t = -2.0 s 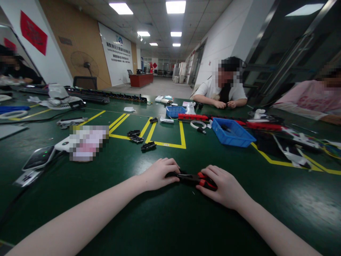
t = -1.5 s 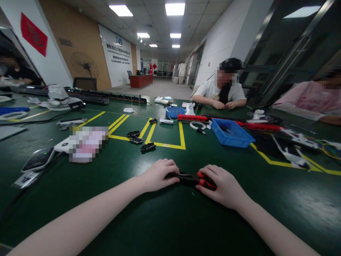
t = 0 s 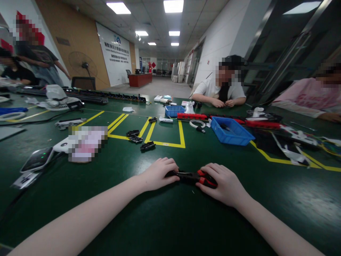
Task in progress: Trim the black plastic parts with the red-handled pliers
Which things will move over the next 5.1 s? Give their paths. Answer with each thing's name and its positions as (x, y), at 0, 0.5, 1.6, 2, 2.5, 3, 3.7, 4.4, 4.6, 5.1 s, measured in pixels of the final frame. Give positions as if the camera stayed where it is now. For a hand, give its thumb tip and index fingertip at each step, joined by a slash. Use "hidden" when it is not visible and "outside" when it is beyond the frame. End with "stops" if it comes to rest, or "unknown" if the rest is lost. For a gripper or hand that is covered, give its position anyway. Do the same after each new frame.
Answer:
black plastic part: (175, 174) (175, 173) (176, 176) (180, 177) (183, 183) (181, 181) (177, 183) (177, 180) stops
left hand: (178, 179)/(177, 175) (178, 180)/(177, 176) (178, 181)/(178, 177) (177, 179)/(180, 179) (175, 177)/(181, 179) (175, 175)/(180, 177) (182, 196)/(183, 176) (177, 187)/(187, 167) (183, 190)/(186, 166) (182, 183)/(184, 171)

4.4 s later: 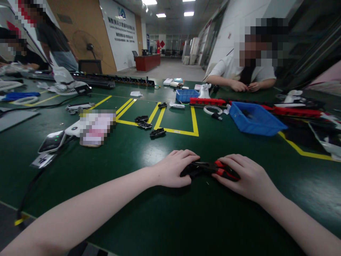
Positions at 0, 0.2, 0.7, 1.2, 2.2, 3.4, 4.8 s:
left hand: (191, 179)/(204, 158) (199, 182)/(202, 156) (197, 175)/(200, 162) (201, 183)/(199, 171) (203, 189)/(192, 172) (200, 184)/(204, 165) (202, 186)/(201, 172)
right hand: (217, 174)/(218, 162) (216, 173)/(218, 161) (216, 172)/(216, 160) (219, 175)/(218, 162) (222, 180)/(221, 170) (222, 171)/(223, 159) (231, 167)/(222, 163)

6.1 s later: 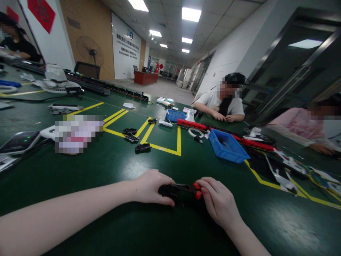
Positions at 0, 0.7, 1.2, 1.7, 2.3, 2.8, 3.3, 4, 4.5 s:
left hand: (174, 207)/(174, 191) (175, 207)/(176, 190) (176, 206)/(177, 189) (176, 204)/(177, 189) (176, 203)/(176, 188) (176, 202)/(176, 188) (176, 203)/(175, 188) (175, 204)/(176, 188) (174, 201)/(177, 185)

